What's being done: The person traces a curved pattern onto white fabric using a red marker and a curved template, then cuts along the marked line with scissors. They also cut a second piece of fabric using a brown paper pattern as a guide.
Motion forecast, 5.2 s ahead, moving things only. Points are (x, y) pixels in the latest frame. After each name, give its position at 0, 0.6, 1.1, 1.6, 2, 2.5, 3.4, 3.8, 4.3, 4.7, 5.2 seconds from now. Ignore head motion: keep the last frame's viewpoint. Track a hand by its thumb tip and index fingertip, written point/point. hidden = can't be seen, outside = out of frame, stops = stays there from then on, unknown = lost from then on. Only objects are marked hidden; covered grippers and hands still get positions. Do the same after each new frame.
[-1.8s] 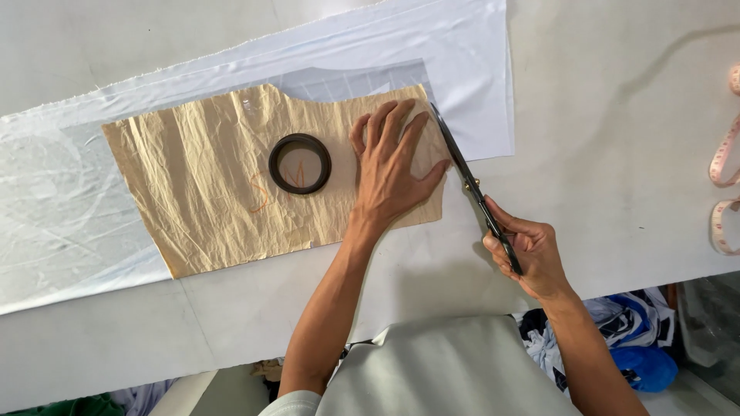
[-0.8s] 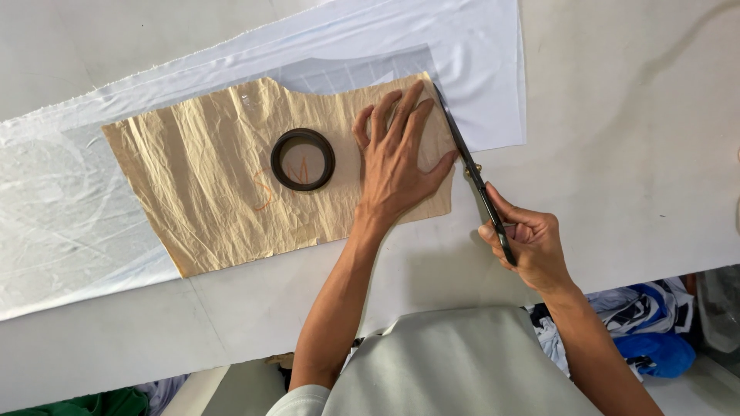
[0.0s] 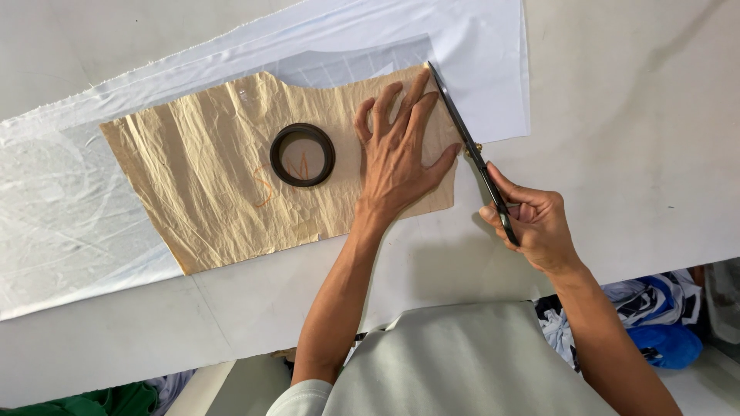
black tailor's scissors: (474, 151) (470, 143) (466, 132) (457, 110) (450, 98) (443, 79) (453, 56) (572, 129) (681, 151) (575, 111) (533, 50)
rectangular white fabric scrap: (486, 64) (486, 64) (486, 64) (486, 64) (486, 64) (486, 64) (486, 64) (486, 64) (587, 167) hidden hidden
left hand: (458, 145)/(437, 98) (456, 145)/(436, 99) (456, 144)/(437, 97) (455, 146)/(434, 98) (453, 146)/(432, 102) (452, 145)/(436, 98) (468, 151)/(456, 100) (490, 161)/(462, 101) (556, 230)/(557, 229) (397, 333)/(387, 333) (353, 282)/(368, 309)
right hand: (488, 216)/(487, 165) (489, 211)/(485, 159) (481, 198)/(479, 147) (468, 174)/(468, 126) (468, 162)/(461, 114) (452, 139)/(453, 95) (445, 113)/(453, 67) (570, 200)/(578, 146) (691, 210)/(688, 162) (641, 134)/(599, 110) (608, 60)/(559, 42)

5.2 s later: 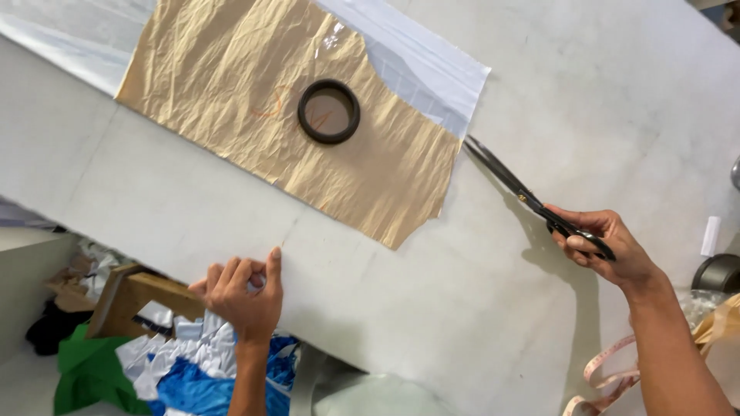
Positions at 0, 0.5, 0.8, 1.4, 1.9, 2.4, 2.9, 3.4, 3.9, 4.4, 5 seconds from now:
black tailor's scissors: (530, 199) (523, 175) (521, 175) (524, 177) (514, 170) (505, 163) (497, 156) (490, 151) (487, 145) (480, 146) (471, 151)
right hand: (568, 240)/(545, 208) (573, 213)/(545, 183) (567, 216)/(542, 184) (574, 218)/(550, 184) (564, 212)/(537, 175) (554, 203)/(528, 168) (544, 198)/(520, 163) (538, 191)/(513, 157) (534, 189)/(509, 154) (526, 191)/(502, 151) (512, 202)/(494, 158)

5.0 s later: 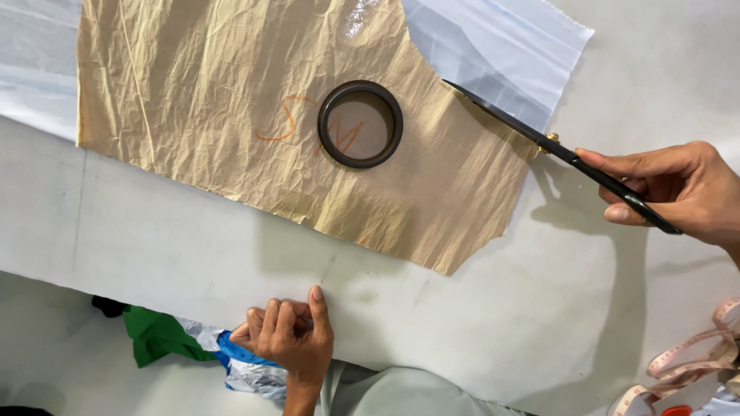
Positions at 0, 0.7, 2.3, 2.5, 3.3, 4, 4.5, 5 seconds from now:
black tailor's scissors: (552, 146) (537, 154) (538, 166) (531, 166) (497, 168) (477, 162) (471, 164) (460, 157)
left hand: (311, 288)/(310, 327) (372, 172)/(363, 129) (424, 143)/(419, 70) (420, 152)/(417, 75) (405, 100)/(384, 50) (394, 88)/(390, 49) (394, 81)/(393, 50) (391, 78)/(390, 49)
right hand: (607, 221)/(585, 156) (587, 229)/(567, 160) (600, 252)/(571, 173) unknown

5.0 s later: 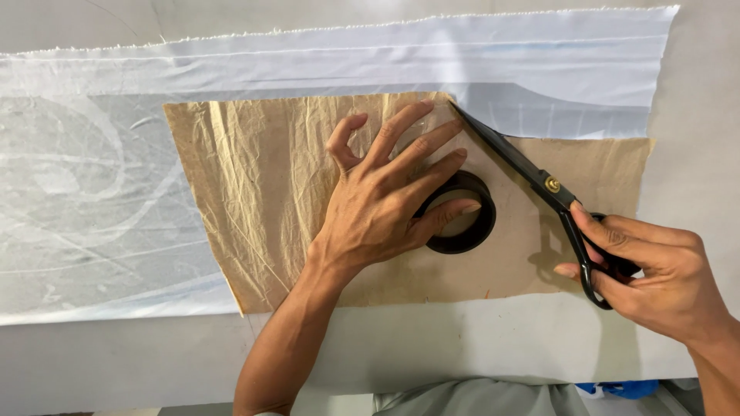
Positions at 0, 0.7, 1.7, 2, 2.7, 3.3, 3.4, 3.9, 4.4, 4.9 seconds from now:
black tailor's scissors: (552, 188) (532, 192) (505, 185) (506, 185) (493, 162) (503, 169) (498, 159) (712, 209) (730, 299) outside
curved white and grey fabric scrap: (561, 73) (561, 73) (561, 73) (561, 73) (561, 73) (561, 73) (561, 73) (561, 73) (684, 44) outside
left hand: (476, 198)/(459, 160) (474, 193)/(459, 159) (479, 200)/(468, 162) (477, 200)/(469, 164) (479, 214)/(468, 174) (477, 235)/(466, 191) (479, 236)/(468, 190) (481, 240)/(465, 190) (668, 82)/(670, 16) outside
right hand: (576, 264)/(574, 209) (550, 268)/(552, 219) (510, 271)/(521, 215) (499, 281)/(523, 209) (493, 253)/(506, 185) (515, 253)/(519, 183) (504, 241)/(511, 169) (651, 295)/(701, 242) (700, 343)/(726, 308) outside

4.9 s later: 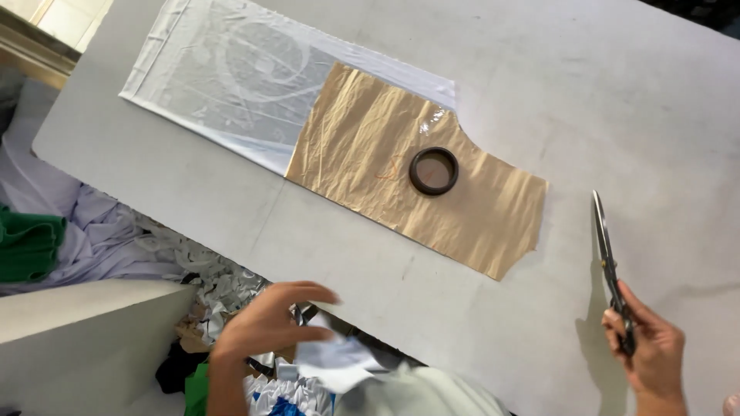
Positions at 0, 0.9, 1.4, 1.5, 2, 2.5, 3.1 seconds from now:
black tailor's scissors: (609, 268) (508, 144) (501, 133) (502, 130) (487, 119) (471, 113) (454, 102)
left hand: (331, 335)/(338, 305) (206, 178)/(169, 194) (209, 177)/(171, 192) (209, 177)/(172, 191) stops
right hand: (606, 315)/(620, 284) (548, 170)/(524, 151) (537, 161)/(518, 139) (537, 160)/(519, 138) (520, 147)/(503, 127) (506, 138)/(489, 120) (486, 127)/(470, 110)

